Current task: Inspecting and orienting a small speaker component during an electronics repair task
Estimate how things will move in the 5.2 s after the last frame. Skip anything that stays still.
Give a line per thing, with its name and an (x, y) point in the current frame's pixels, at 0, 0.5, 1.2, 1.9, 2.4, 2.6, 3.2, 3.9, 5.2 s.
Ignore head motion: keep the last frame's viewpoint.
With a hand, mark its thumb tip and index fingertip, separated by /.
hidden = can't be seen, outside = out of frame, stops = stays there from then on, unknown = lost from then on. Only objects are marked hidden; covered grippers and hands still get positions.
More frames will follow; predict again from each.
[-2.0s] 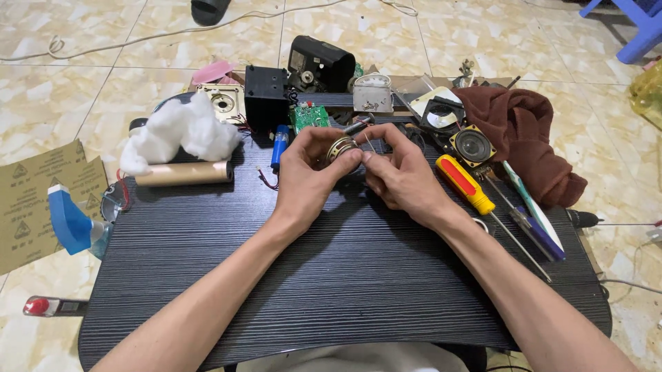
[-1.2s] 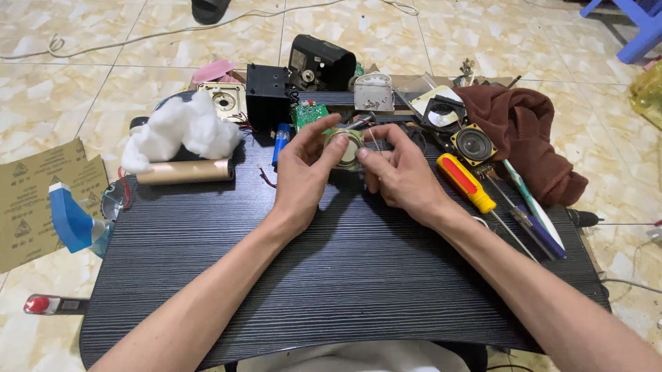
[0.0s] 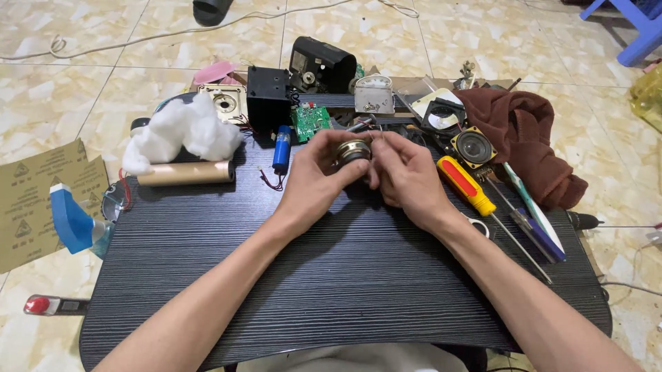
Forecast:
small round-magnet metal speaker: (353, 155) (342, 151) (349, 145) (349, 146) (351, 150) (335, 146) (357, 156) (350, 146) (347, 144)
metal tweezers: (383, 141) (378, 156) (383, 147) (396, 145) (390, 146) (392, 141) (377, 165) (378, 156) (380, 153)
left hand: (370, 167)/(357, 136) (351, 148)/(337, 131) (362, 157)/(341, 121) (354, 147)/(351, 144) (369, 162)/(357, 161) (345, 138)/(343, 150) (357, 130)/(361, 151) (351, 132)/(344, 130) (371, 152)/(340, 131)
right hand: (379, 143)/(362, 138) (370, 158)/(355, 139) (373, 150)/(362, 136) (378, 144)/(381, 125) (376, 152)/(375, 138) (384, 142)/(371, 133) (379, 143)/(357, 127) (376, 151)/(357, 128) (374, 152)/(358, 127)

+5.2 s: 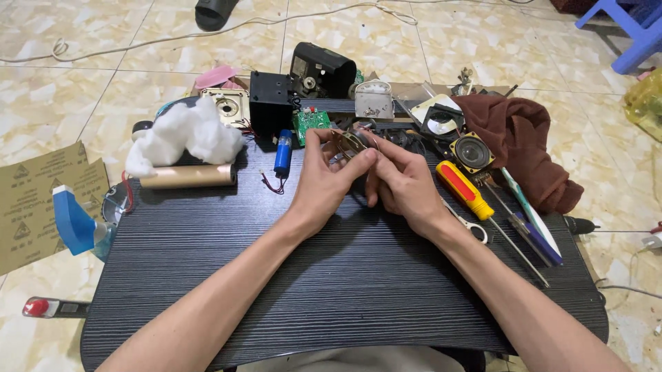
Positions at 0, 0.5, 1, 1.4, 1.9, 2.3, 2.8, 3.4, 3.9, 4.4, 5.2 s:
left hand: (373, 156)/(341, 135) (371, 148)/(345, 131) (374, 152)/(346, 129) (373, 150)/(344, 132) (373, 148)/(341, 133) (374, 149)/(340, 136) (373, 145)/(341, 127) (371, 153)/(340, 127) (370, 156)/(335, 132) (370, 154)/(330, 134) (362, 147)/(341, 126)
right hand: (375, 156)/(359, 131) (379, 157)/(383, 149) (371, 156)/(381, 160) (367, 153)/(379, 160) (367, 153)/(378, 163) (367, 154)/(377, 166) (371, 153)/(379, 160) (366, 156)/(376, 166) (366, 157)/(376, 169) (367, 159)/(377, 169) (367, 158)/(377, 160)

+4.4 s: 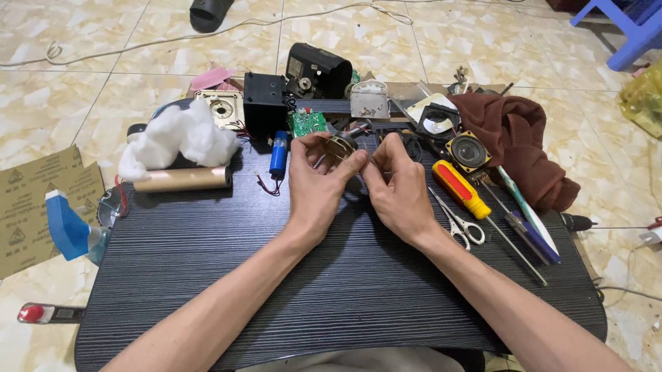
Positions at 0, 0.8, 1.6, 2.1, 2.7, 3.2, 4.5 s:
small round-magnet metal speaker: (339, 151) (339, 144) (350, 148) (352, 149) (350, 146) (348, 140) (341, 142)
left hand: (366, 156)/(325, 136) (357, 149)/(336, 128) (371, 162)/(347, 129) (372, 162)/(349, 132) (375, 159)/(345, 131) (366, 153)/(341, 124) (370, 147)/(333, 128)
right hand: (362, 161)/(372, 171) (363, 160)/(372, 162) (366, 160)/(378, 162) (366, 160)/(382, 164) (365, 154)/(381, 161) (372, 158)/(369, 148) (360, 148)/(374, 161)

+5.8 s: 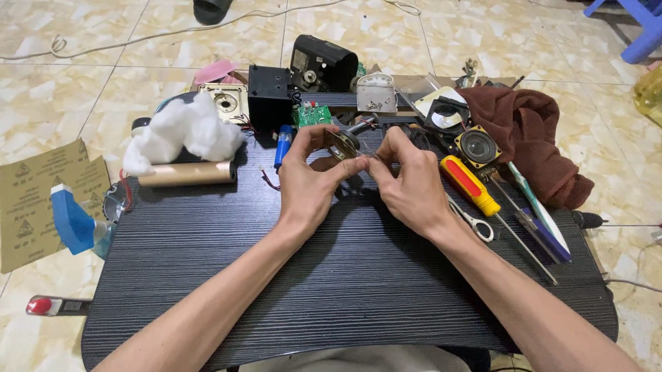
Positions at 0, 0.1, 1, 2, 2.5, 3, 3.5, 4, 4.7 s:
small round-magnet metal speaker: (340, 146) (340, 144) (339, 142) (337, 141) (342, 158) (344, 170) (342, 174) (355, 177) (356, 176)
metal tweezers: (375, 160) (375, 160) (375, 158) (381, 162) (389, 159) stops
small silver scissors: (471, 221) (471, 221) (471, 221) (471, 221) (471, 221) (471, 221) (471, 221) (447, 213) (428, 207)
left hand: (367, 161)/(337, 128) (369, 160)/(336, 128) (370, 153)/(334, 126) (316, 134)/(332, 127) (357, 145)/(347, 137) (358, 167)/(353, 145) (356, 166)/(358, 151) (359, 165)/(359, 151) (480, 247)/(487, 240)
right hand: (365, 160)/(378, 167) (365, 159)/(377, 166) (362, 153)/(375, 163) (387, 165)/(387, 158) (371, 187)/(367, 179) (396, 184)/(385, 178) (386, 185)/(375, 181) (428, 188)/(411, 174) (420, 167)/(413, 156)

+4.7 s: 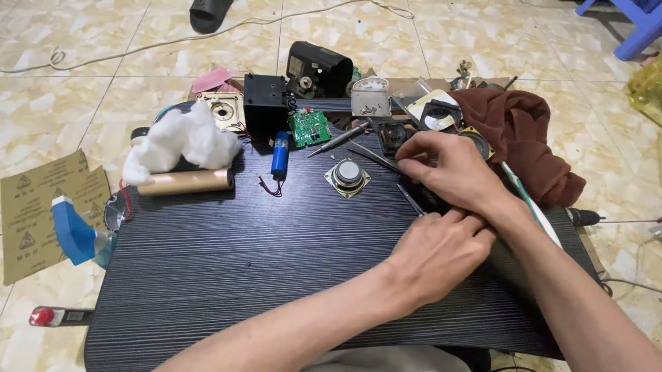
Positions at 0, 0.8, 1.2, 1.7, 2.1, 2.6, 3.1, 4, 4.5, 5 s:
small round-magnet metal speaker: (348, 177) (348, 177) (348, 177) (348, 177) (344, 177) (335, 156) (338, 159) (339, 157) (333, 163) (339, 172)
small dark sandpaper piece: hidden hidden hidden (365, 176) (395, 172) (369, 171) (361, 177) (359, 183) (369, 173) (364, 177)
small silver scissors: (417, 208) (389, 214) (450, 210) stops
left hand: (471, 245)/(478, 239) (461, 228)/(467, 228) (373, 189)/(375, 183) (356, 154)/(337, 146) (358, 189)/(342, 162) (347, 171)/(333, 135) (353, 176)/(341, 138) (345, 179)/(349, 135) (327, 174)/(352, 137) (350, 164)/(340, 146)
right hand: (408, 168)/(401, 158) (410, 147)/(402, 142) (393, 172)/(380, 178) (374, 180)/(372, 173) (399, 172)/(398, 163) (371, 157)/(374, 146) (366, 164)/(372, 153) (360, 170)/(367, 159) (370, 159)/(378, 149) (367, 165)/(380, 154)

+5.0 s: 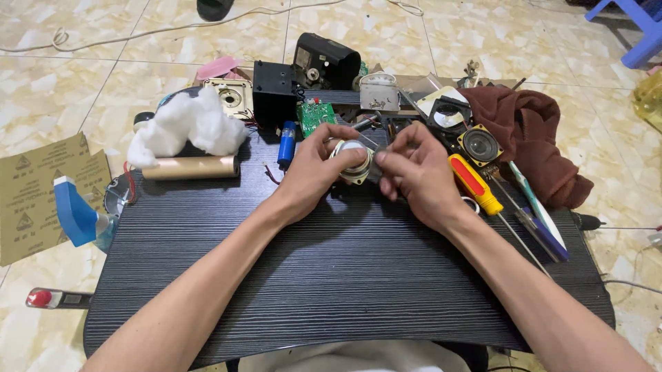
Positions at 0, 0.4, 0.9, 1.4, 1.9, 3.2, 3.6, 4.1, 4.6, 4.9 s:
small dark sandpaper piece: (376, 168) (376, 169) (371, 181) (386, 160) (392, 142) (367, 183) (365, 183) (370, 178) (381, 163) (378, 166)
left hand: (365, 154)/(354, 135) (355, 159)/(357, 135) (352, 162)/(358, 138) (352, 161)/(358, 137) (370, 154)/(354, 133) (353, 137)/(360, 135) stops
right hand: (380, 157)/(393, 146) (380, 158)/(396, 153) (369, 172)/(386, 168) (387, 146)/(407, 149) (389, 144)/(407, 140) (364, 175)/(379, 164) (361, 174)/(377, 164) (368, 166)/(383, 153) (385, 149)/(399, 141) (378, 154)/(394, 144)

